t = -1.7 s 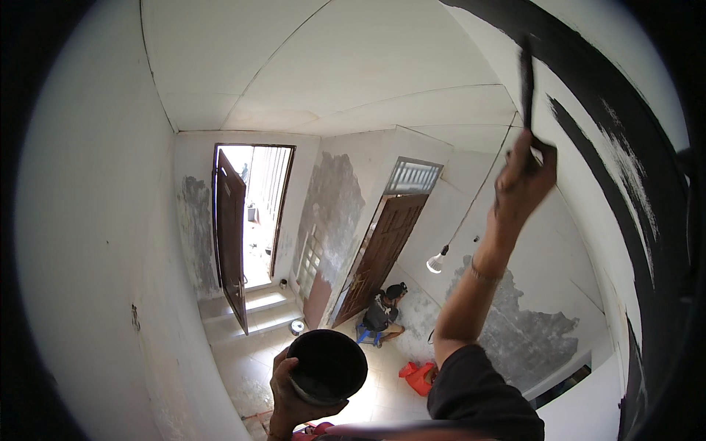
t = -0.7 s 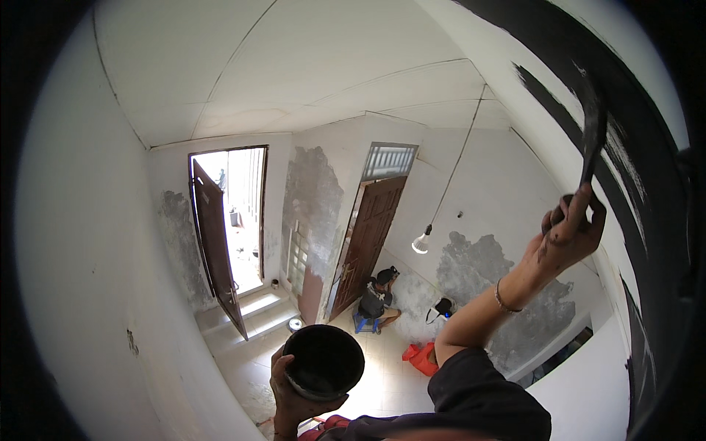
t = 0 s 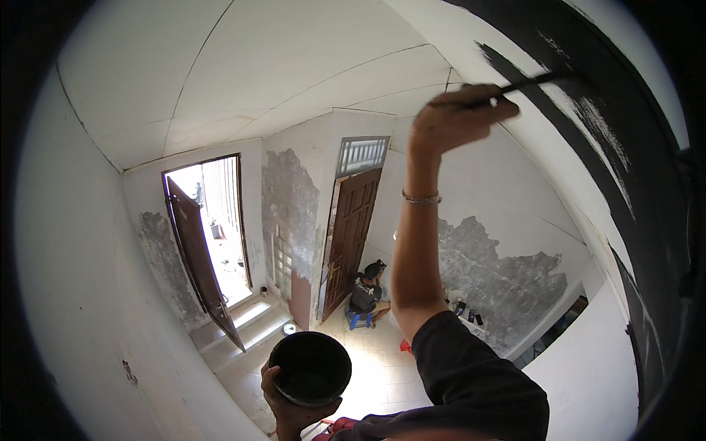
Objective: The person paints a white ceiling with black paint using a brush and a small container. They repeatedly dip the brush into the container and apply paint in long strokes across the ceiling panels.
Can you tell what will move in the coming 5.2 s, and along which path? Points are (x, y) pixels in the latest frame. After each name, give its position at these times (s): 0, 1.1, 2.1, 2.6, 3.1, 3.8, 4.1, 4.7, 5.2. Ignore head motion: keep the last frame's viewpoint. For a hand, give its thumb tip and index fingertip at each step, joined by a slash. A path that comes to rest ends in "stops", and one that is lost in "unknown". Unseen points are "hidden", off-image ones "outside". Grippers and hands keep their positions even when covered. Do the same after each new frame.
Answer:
black paintbrush: (516, 86) (573, 108) (569, 115) (585, 181) (609, 251) (578, 196) (495, 82) (593, 214) (521, 97)
small round paint container: (310, 369) (327, 368) (332, 367) (329, 370) (331, 369) (327, 375) (321, 375) stops
left hand: (334, 397)/(275, 367) (351, 398)/(293, 363) (354, 398)/(299, 361) (351, 404)/(295, 364) (348, 402)/(296, 363) (347, 408)/(291, 369) (344, 408)/(288, 371) (343, 403)/(287, 368) (343, 399)/(287, 369)
right hand: (483, 83)/(480, 99) (591, 157)/(576, 159) (581, 153)/(568, 165) (591, 217)/(581, 230) (571, 251)/(586, 249) (551, 168)/(542, 176) (471, 90)/(470, 105) (580, 227)/(572, 229) (500, 100)/(500, 105)

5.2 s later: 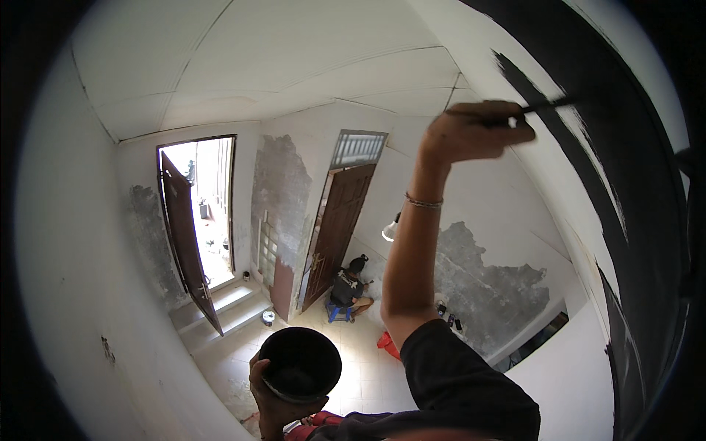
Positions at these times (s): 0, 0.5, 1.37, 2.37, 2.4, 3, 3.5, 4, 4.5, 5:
black paintbrush: (532, 109) (390, 157) (314, 330) (342, 312) (341, 312) (336, 330) (337, 334) stops
small round paint container: (299, 365) (295, 355) (305, 347) (292, 350) (293, 352) (301, 353) (302, 352) (303, 352) (306, 355) (311, 356)
left hand: (320, 393)/(266, 358) (321, 381)/(265, 349) (332, 374)/(286, 342) (320, 376)/(266, 346) (320, 376)/(267, 346) (324, 379)/(277, 347) (325, 379)/(285, 349) (326, 379)/(287, 350) (328, 382)/(291, 351) (332, 388)/(295, 353)
right hand: (510, 110)/(509, 115) (386, 187)/(397, 183) (317, 333)/(318, 326) (364, 305)/(365, 294) (363, 306)/(364, 296) (348, 323)/(349, 315) (347, 326)/(349, 318) (343, 331)/(352, 325) (338, 331)/(350, 326) (334, 331)/(351, 326)

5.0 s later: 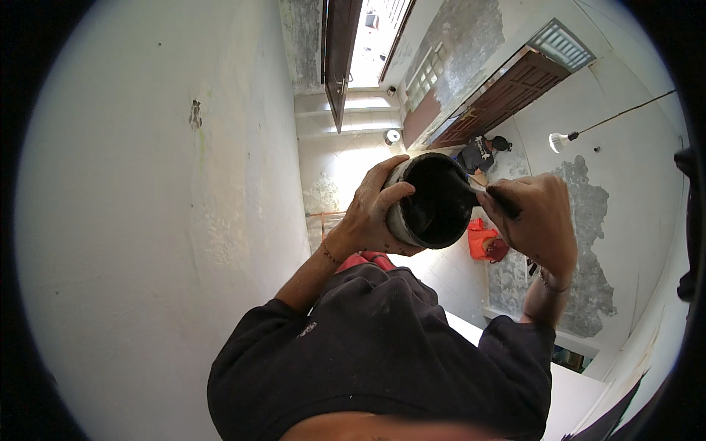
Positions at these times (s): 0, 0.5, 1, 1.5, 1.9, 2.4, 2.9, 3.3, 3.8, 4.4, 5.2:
black paintbrush: (470, 196) (476, 200) (476, 199) (477, 203) (516, 175) (648, 204) hidden hidden hidden hidden hidden
small round paint container: (429, 201) (429, 201) (429, 200) (427, 203) (421, 187) (418, 183) (429, 187) (430, 187) (430, 189) stops
left hand: (421, 245)/(418, 186) (423, 245)/(419, 187) (422, 244)/(418, 185) (421, 245)/(417, 186) (421, 233)/(400, 167) (414, 228)/(397, 160) (414, 231)/(408, 158) (413, 232)/(411, 160) (411, 231)/(411, 159) (413, 238)/(407, 168) (415, 241)/(407, 168)
right hand: (479, 193)/(496, 201) (484, 196)/(502, 202) (487, 196)/(505, 200) (485, 199)/(503, 205) (544, 183)/(539, 188) (624, 246)/(628, 230) (652, 304)/(663, 341) unknown

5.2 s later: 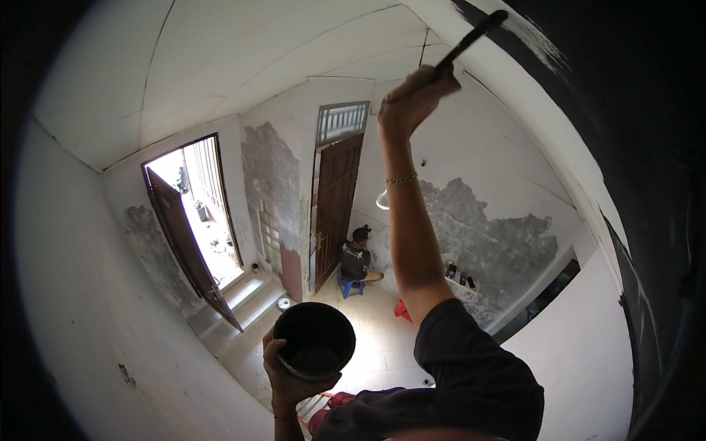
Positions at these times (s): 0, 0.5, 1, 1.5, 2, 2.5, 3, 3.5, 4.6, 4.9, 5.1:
black paintbrush: (455, 53) (440, 30) (515, 54) (556, 144) (439, 43) (580, 223) (584, 209) (591, 230) (580, 175) (532, 100) (422, 16)
left hand: (338, 373)/(283, 339) (337, 374)/(284, 341) (341, 373)/(289, 339) (340, 377)/(282, 344) (338, 378)/(279, 347) (335, 377)/(280, 340) (329, 378)/(271, 342) (330, 379)/(274, 341) (341, 379)/(280, 344) (339, 379)/(275, 351) (335, 380)/(271, 353)
right hand: (433, 69)/(441, 74) (409, 41)/(416, 46) (517, 74)/(521, 78) (509, 143)/(529, 147) (434, 64)/(440, 68) (567, 218)/(562, 217) (552, 203)/(565, 203) (570, 224)/(572, 217) (567, 193)/(565, 197) (486, 95)/(503, 105) (392, 29)/(398, 37)

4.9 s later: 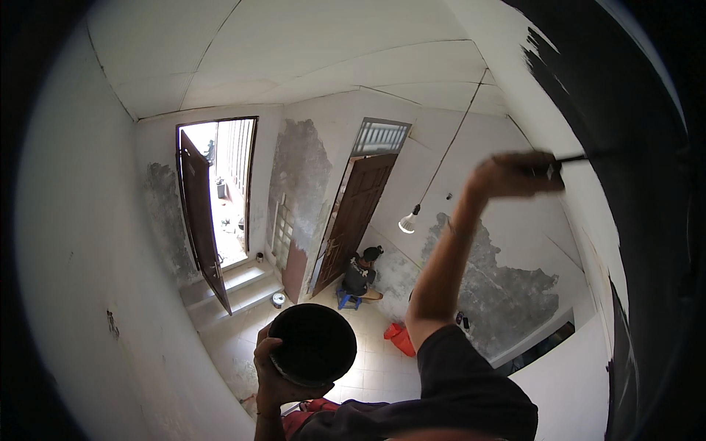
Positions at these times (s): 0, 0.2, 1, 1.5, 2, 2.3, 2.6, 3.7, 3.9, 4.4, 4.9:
black paintbrush: (574, 160) (494, 59) (565, 174) (524, 128) (507, 101) (492, 60) (498, 45) (429, 14) (481, 63) (419, 17) (535, 67)
small round paint container: (312, 345) (307, 346) (314, 350) (310, 350) (308, 352) (307, 350) (316, 350) (299, 349) (298, 349) (294, 353) (307, 351)
left hand: (332, 382)/(279, 339) (328, 382)/(274, 340) (332, 388)/(281, 341) (329, 387)/(278, 341) (327, 391)/(275, 344) (325, 388)/(274, 343) (333, 388)/(286, 338) (324, 388)/(267, 346) (323, 388)/(265, 346) (320, 391)/(260, 349) (328, 390)/(274, 342)
right hand: (536, 146)/(548, 159) (465, 64)/(469, 73) (536, 169)/(546, 176) (500, 119)/(496, 125) (482, 97)/(480, 105) (467, 68)/(470, 78) (495, 69)/(500, 76) (412, 27)/(416, 37) (447, 57)/(446, 69) (412, 28)/(416, 37) (525, 91)/(528, 103)

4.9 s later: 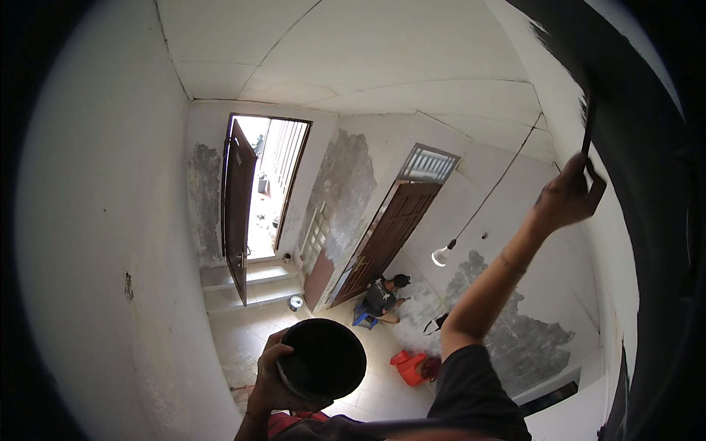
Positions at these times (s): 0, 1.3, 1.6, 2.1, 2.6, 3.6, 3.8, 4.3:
black paintbrush: (589, 123) (532, 49) (507, 50) (508, 42) (550, 64) (467, 25) (529, 47) (391, 296)
small round paint container: (321, 361) (308, 357) (317, 360) (313, 358) (316, 357) (299, 351) (295, 349) (308, 352)
left hand: (330, 401)/(291, 346) (321, 395)/(276, 347) (331, 399)/(288, 348) stops
right hand: (578, 147)/(578, 158) (529, 67)/(532, 74) (516, 68)/(520, 73) (513, 63)/(517, 69) (548, 80)/(551, 92) (457, 35)/(461, 44) (524, 71)/(527, 80) (408, 324)/(413, 316)

